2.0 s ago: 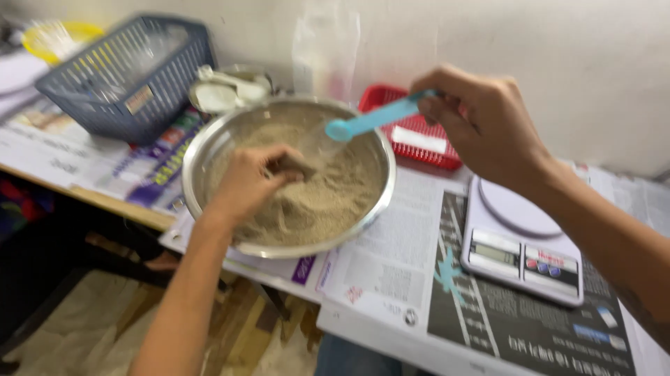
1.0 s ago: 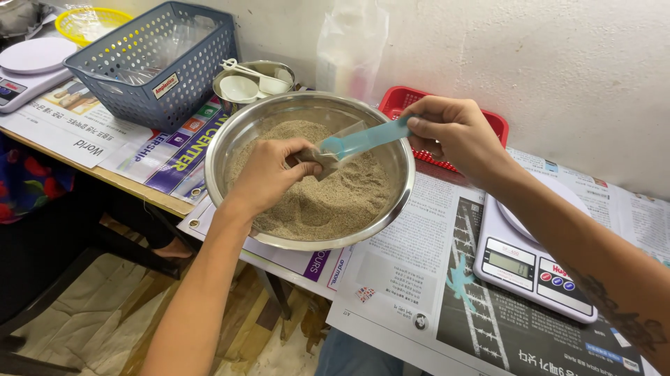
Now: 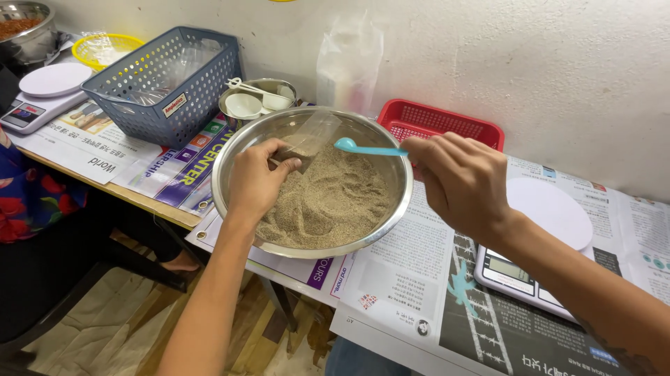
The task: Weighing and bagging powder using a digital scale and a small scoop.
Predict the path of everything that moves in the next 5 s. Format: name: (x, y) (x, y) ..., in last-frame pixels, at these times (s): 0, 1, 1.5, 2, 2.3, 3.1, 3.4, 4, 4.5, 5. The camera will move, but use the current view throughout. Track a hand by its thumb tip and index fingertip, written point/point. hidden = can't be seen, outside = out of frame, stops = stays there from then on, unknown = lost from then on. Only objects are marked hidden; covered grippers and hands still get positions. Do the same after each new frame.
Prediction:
small blue measuring scoop: (372, 150) (365, 149) (365, 158) (402, 133) (385, 144) (367, 207) stops
small clear plastic pouch: (307, 145) (332, 160) (335, 167) (304, 145) (315, 149) (296, 146) (364, 157) (532, 197) (585, 198) (560, 210)
left hand: (300, 160)/(294, 153) (320, 171)/(321, 161) (316, 172)/(317, 168) (288, 160)/(286, 151) (297, 168)/(296, 154) (321, 172)/(310, 155) (376, 192)/(358, 178) (517, 189)/(517, 187) (582, 202)/(581, 198) (544, 207)/(544, 204)
right hand: (417, 156)/(397, 149) (407, 132)/(395, 130) (404, 144)/(393, 146) (444, 126)/(433, 122) (429, 141)/(417, 139) (370, 206)/(372, 191) (370, 179)/(376, 170) (530, 210)/(544, 189) (589, 205)/(592, 204) (574, 211)/(584, 199)

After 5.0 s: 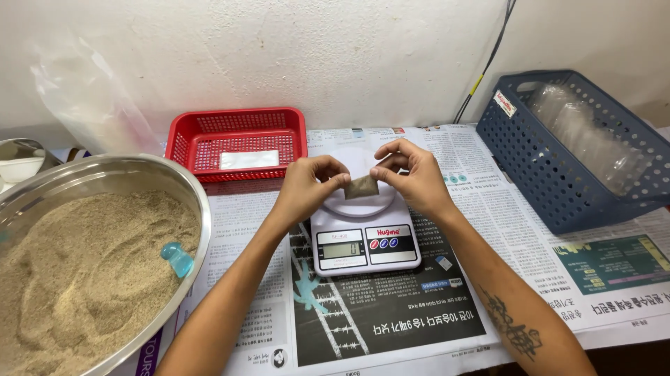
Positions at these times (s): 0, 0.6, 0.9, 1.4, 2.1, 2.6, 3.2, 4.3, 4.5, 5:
left hand: (349, 176)/(349, 173) (324, 169)/(323, 168) (313, 164)/(311, 164) (311, 163)/(308, 165) (312, 162)/(307, 167) (313, 165)/(310, 168) (314, 168)/(312, 168) (355, 180)/(345, 176) (359, 184)/(348, 176) (361, 185)/(360, 186)
right hand: (371, 171)/(375, 156) (369, 179)/(373, 173) (379, 165)/(382, 166) (400, 150)/(399, 164) (398, 152)/(398, 166) (395, 154)/(395, 167) (393, 156)/(394, 169) (370, 176)/(376, 176) (369, 180)/(372, 175) (366, 178)/(366, 177)

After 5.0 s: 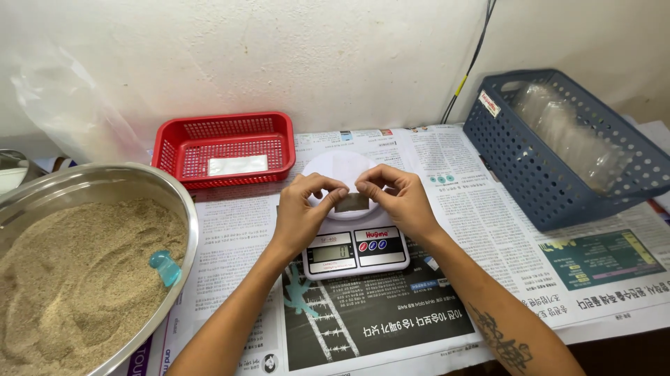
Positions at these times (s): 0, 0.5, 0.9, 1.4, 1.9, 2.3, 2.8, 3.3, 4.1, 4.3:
small clear plastic pouch: (351, 188) (358, 194) (429, 173) (656, 129) (609, 174) (596, 179) (601, 180) hidden hidden hidden
left hand: (348, 190)/(347, 190) (349, 195)/(349, 194) (416, 173)/(419, 172) (661, 124)/(648, 122) (606, 171)/(606, 169) (595, 188)/(593, 184) (615, 170)/(610, 164) (614, 129)/(609, 128) (287, 206)/(291, 193) (251, 194)/(247, 177)
right hand: (353, 182)/(353, 181) (368, 182)/(368, 185) (450, 182)/(448, 161) (665, 133)/(666, 132) outside outside outside outside (355, 208)/(357, 206) (292, 181)/(293, 178)

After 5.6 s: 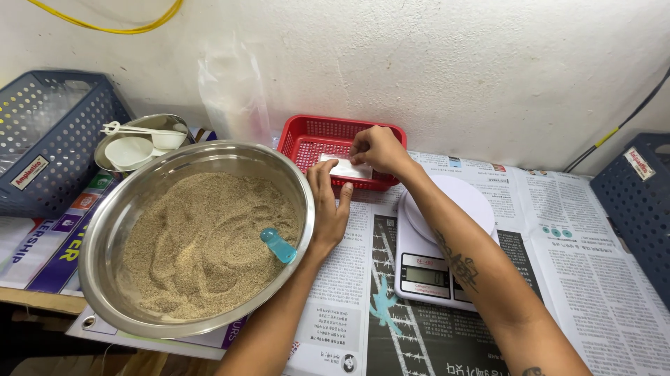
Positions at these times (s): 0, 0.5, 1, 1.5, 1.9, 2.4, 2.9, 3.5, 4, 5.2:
small clear plastic pouch: (347, 167) (348, 169) (405, 182) (472, 222) (475, 223) (465, 225) (468, 233) (466, 229) (468, 224) (453, 217)
left hand: (349, 182)/(340, 162) (349, 184)/(341, 164) (357, 182)/(352, 167) (444, 212)/(443, 208) (438, 217)/(440, 216) (448, 221)/(446, 223) (452, 228)/(450, 236) (455, 231)/(448, 242) (456, 227)/(452, 227) (446, 224)/(435, 221)
right hand: (349, 163)/(350, 155) (355, 147)/(356, 147) (410, 175)/(413, 157) (455, 216)/(461, 198) (462, 210)/(458, 207) (442, 219)/(444, 222) (461, 214)/(456, 226) (453, 219)/(453, 234) (443, 224)/(452, 229) (442, 219)/(434, 227)

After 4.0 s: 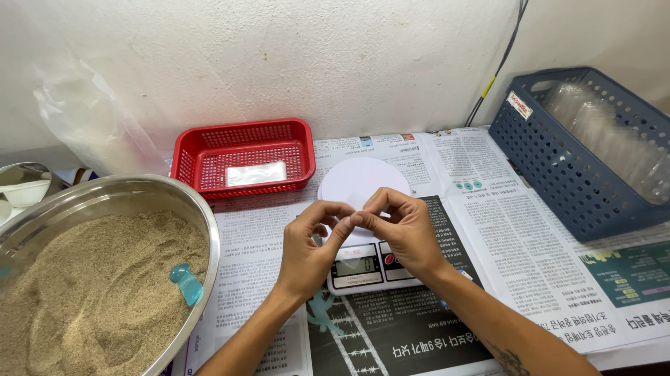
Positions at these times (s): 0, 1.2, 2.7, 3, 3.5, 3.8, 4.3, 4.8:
small clear plastic pouch: (352, 216) (338, 211) (319, 213) (326, 213) (328, 215) (326, 214) (332, 216) (341, 192)
left hand: (358, 215)/(355, 216) (353, 213)/(343, 212) (336, 206)/(323, 212) (337, 208)/(326, 214) (340, 210)/(328, 219) (342, 211)/(330, 219) (345, 213)/(332, 208) (314, 192)/(322, 200)
right hand: (349, 214)/(360, 215) (345, 209)/(342, 219) (342, 221)/(349, 200) (347, 216)/(354, 206) (351, 210)/(354, 208) (352, 211)/(348, 211) (347, 216)/(347, 216) (372, 194)/(370, 195)

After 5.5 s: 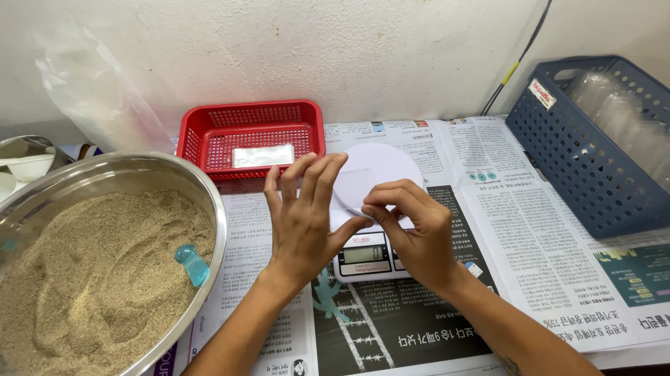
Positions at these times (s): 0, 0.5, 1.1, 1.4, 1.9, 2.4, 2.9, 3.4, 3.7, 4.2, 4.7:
small blue measuring scoop: (193, 264) (193, 264) (193, 264) (193, 264) (184, 266) (185, 236) (193, 230) (199, 229) (180, 191) (88, 228) (180, 200)
small clear plastic pouch: (354, 188) (352, 189) (351, 189) (322, 208) (41, 249) (74, 255) (77, 259) (75, 258) (72, 266) (64, 269) (63, 258)
left hand: (371, 219)/(343, 154) (358, 205)/(346, 166) (354, 201)/(342, 166) (340, 235)/(308, 184) (80, 268)/(25, 235) (93, 276)/(61, 233) (91, 277)/(64, 237) (90, 282)/(62, 236) (92, 282)/(60, 240) (90, 283)/(63, 243) (69, 286)/(48, 245)
right hand: (363, 205)/(364, 206) (352, 210)/(356, 191) (382, 189)/(390, 169) (379, 185)/(380, 177) (178, 289)/(174, 275) (204, 240)/(205, 241) (167, 226)/(183, 226) (192, 211)/(184, 212) (180, 174)/(174, 181) (51, 230)/(59, 229) (156, 186)/(169, 178)

